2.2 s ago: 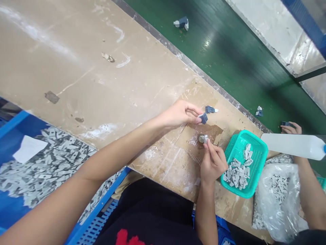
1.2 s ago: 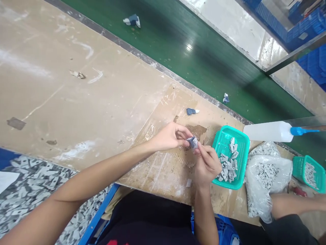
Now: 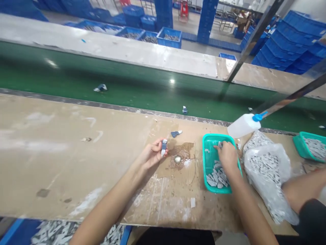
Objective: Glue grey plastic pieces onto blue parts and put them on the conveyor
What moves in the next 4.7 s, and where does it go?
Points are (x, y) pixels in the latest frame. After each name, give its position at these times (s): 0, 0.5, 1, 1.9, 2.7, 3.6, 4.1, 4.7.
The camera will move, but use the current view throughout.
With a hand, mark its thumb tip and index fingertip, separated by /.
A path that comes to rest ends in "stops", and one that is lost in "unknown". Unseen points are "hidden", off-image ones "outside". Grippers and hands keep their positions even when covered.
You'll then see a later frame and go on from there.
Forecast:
blue plastic part: (164, 146) (157, 97) (75, 87) stops
blue plastic part: (185, 110) (185, 110) (171, 107) (131, 153) (137, 154) (157, 157) (159, 160) (160, 157)
grey plastic piece: (165, 141) (159, 99) (79, 87) stops
grey plastic piece: hidden (221, 163) (193, 187) (164, 161) (160, 162) (160, 158) (156, 158) (160, 152)
left hand: (165, 147)/(163, 142) (157, 101)/(155, 100) (172, 110)/(174, 105) (159, 148)/(162, 144) (162, 150)/(162, 145) (167, 163)/(168, 157) (170, 164)/(170, 159) (166, 159)/(167, 151)
right hand: (216, 144)/(218, 146) (218, 161)/(214, 156) (192, 192)/(189, 181) (180, 162)/(179, 156) (177, 163)/(175, 158) (178, 163)/(174, 158) (177, 166)/(168, 159) (204, 161)/(204, 149)

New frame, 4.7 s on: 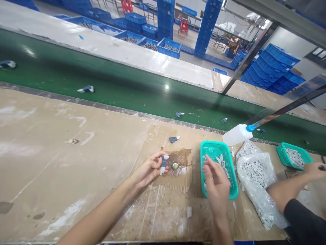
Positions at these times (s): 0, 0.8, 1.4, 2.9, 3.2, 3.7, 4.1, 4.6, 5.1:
blue plastic part: (164, 163) (96, 91) stops
blue plastic part: (179, 114) (179, 114) (165, 131) (162, 161) (170, 167) (169, 167) (166, 161) (166, 104) (156, 100)
blue plastic part: (225, 120) (225, 120) (225, 120) (225, 120) (225, 120) (225, 120) (225, 120) (225, 120) (173, 103)
grey plastic piece: (166, 157) (127, 117) (101, 91) stops
grey plastic piece: hidden (221, 158) (184, 163) (180, 167) (180, 168) (174, 165) (170, 160) (171, 103) (159, 100)
left hand: (168, 166)/(168, 158) (162, 106)/(161, 103) (165, 130)/(163, 124) (169, 164)/(171, 158) (173, 172)/(176, 166) (172, 171)/(176, 165) (173, 164)/(174, 160) (156, 105)/(153, 102) (170, 105)/(167, 103)
right hand: (206, 168)/(206, 156) (218, 160)/(217, 162) (185, 169)/(181, 164) (180, 174)/(181, 165) (180, 175)/(181, 166) (180, 173)/(174, 166) (181, 170)/(180, 159) (226, 159)/(220, 154) (223, 158)/(218, 157)

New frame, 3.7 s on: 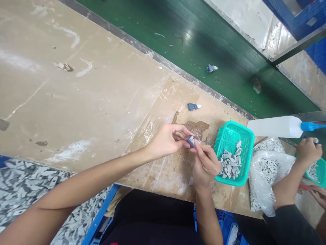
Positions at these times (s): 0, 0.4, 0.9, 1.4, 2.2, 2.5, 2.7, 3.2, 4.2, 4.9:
blue plastic part: (190, 142) (195, 137) (224, 32) outside stops
blue plastic part: (211, 68) (211, 68) (211, 68) (204, 48) (195, 116) (177, 112) (171, 110) (173, 112) (182, 129) (185, 142)
grey plastic piece: (192, 140) (197, 136) (240, 29) outside stops
grey plastic piece: hidden hidden hidden hidden hidden (228, 156) (198, 153) (193, 138) (197, 142) (190, 141)
left hand: (187, 144)/(193, 139) (193, 138)/(194, 133) (183, 45)/(180, 38) (202, 53)/(197, 49) (191, 112)/(188, 104) (180, 112)/(179, 100) (176, 114)/(176, 107) (177, 116)/(178, 111) (182, 137)/(182, 129) (185, 146)/(186, 141)
right hand: (197, 150)/(194, 142) (201, 149)/(203, 136) (244, 148)/(238, 140) (241, 146)/(234, 142) (240, 151)/(234, 144) (235, 163)/(233, 154) (199, 162)/(200, 155) (193, 143)/(194, 137) (196, 146)/(197, 140) (193, 149)/(191, 143)

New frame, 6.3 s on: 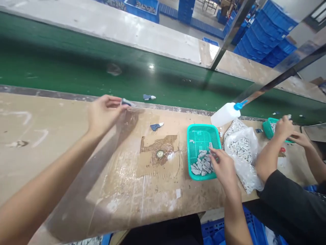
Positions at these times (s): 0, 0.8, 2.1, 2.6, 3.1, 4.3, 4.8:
blue plastic part: (125, 103) outside stops
blue plastic part: (149, 97) (131, 94) (128, 144) (143, 157) (147, 162) (146, 162) (139, 144)
grey plastic piece: (129, 103) (5, 87) stops
grey plastic piece: (211, 146) (204, 154) (158, 155) (163, 157) (155, 159) (153, 154) (143, 136)
left hand: (129, 107)/(123, 100) (140, 96)/(134, 94) (136, 149)/(136, 138) (148, 160)/(147, 153) (152, 166)/(151, 161) (150, 165)/(152, 157) (139, 144)/(140, 136)
right hand: (211, 154)/(208, 148) (208, 156)/(205, 148) (159, 162)/(155, 156) (164, 160)/(163, 154) (162, 164)/(150, 161) (195, 156)/(191, 146) (199, 154)/(199, 155)

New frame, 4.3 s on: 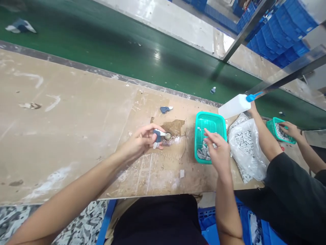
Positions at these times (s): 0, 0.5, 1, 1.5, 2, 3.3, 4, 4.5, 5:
blue plastic part: (158, 137) (151, 121) (138, 66) (29, 23) stops
blue plastic part: (166, 109) (166, 109) (166, 109) (162, 105) (154, 118) (167, 138) (162, 137) (148, 128) (110, 53)
blue plastic part: hidden hidden (225, 95) (225, 95) (225, 95) (225, 95) (225, 95) (225, 95) (180, 83)
grey plastic piece: (162, 133) (154, 114) (142, 66) (35, 22) stops
grey plastic piece: hidden (209, 141) (200, 143) (175, 132) (147, 131) (130, 127) (139, 126) (136, 114) (115, 47)
left hand: (162, 140)/(163, 134) (151, 120)/(152, 113) (143, 68)/(138, 63) (168, 109)/(166, 106) (148, 120)/(145, 115) (162, 142)/(162, 136) (160, 138)/(162, 131) (144, 130)/(145, 119) (111, 48)/(104, 44)
right hand: (203, 140)/(199, 130) (204, 140)/(203, 142) (195, 152)/(188, 150) (179, 140)/(176, 135) (171, 141)/(167, 135) (170, 142)/(167, 135) (165, 142)/(157, 133) (198, 140)/(198, 130) (181, 84)/(185, 83)

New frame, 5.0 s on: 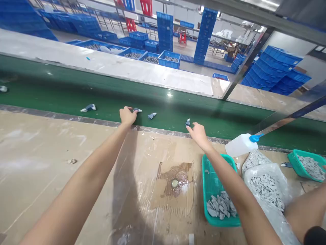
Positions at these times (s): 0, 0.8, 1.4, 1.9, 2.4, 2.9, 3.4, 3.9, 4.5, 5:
blue plastic part: (136, 110) (112, 108) (112, 108) (112, 108) (112, 108) hidden hidden hidden hidden hidden
blue plastic part: (152, 116) (166, 145) (167, 171) (158, 173) (144, 176) (140, 180) (147, 181) (154, 195) (156, 195) (153, 196)
blue plastic part: (188, 123) (189, 152) stops
grey plastic piece: (140, 110) (133, 116) (133, 116) (133, 116) (133, 116) hidden hidden hidden hidden hidden
grey plastic piece: hidden hidden (218, 199) (194, 207) (179, 183) (172, 185) (172, 185) (175, 190) (174, 189) (169, 189)
left hand: (137, 111)/(133, 109) (168, 144)/(164, 137) (168, 172)/(167, 163) (166, 174)/(168, 167) (161, 170)/(163, 166) (161, 173)/(164, 168) (165, 177)/(166, 169) (172, 198)/(173, 187) (174, 196)/(174, 188) (171, 197)/(170, 192)
right hand: (188, 128)/(191, 126) (202, 159)/(198, 155) (216, 202)/(216, 202) (191, 213)/(190, 198) (178, 188)/(182, 177) (174, 190)/(174, 183) (175, 191)/(173, 183) (180, 195)/(178, 188) (179, 195)/(175, 188) (177, 199)/(168, 190)

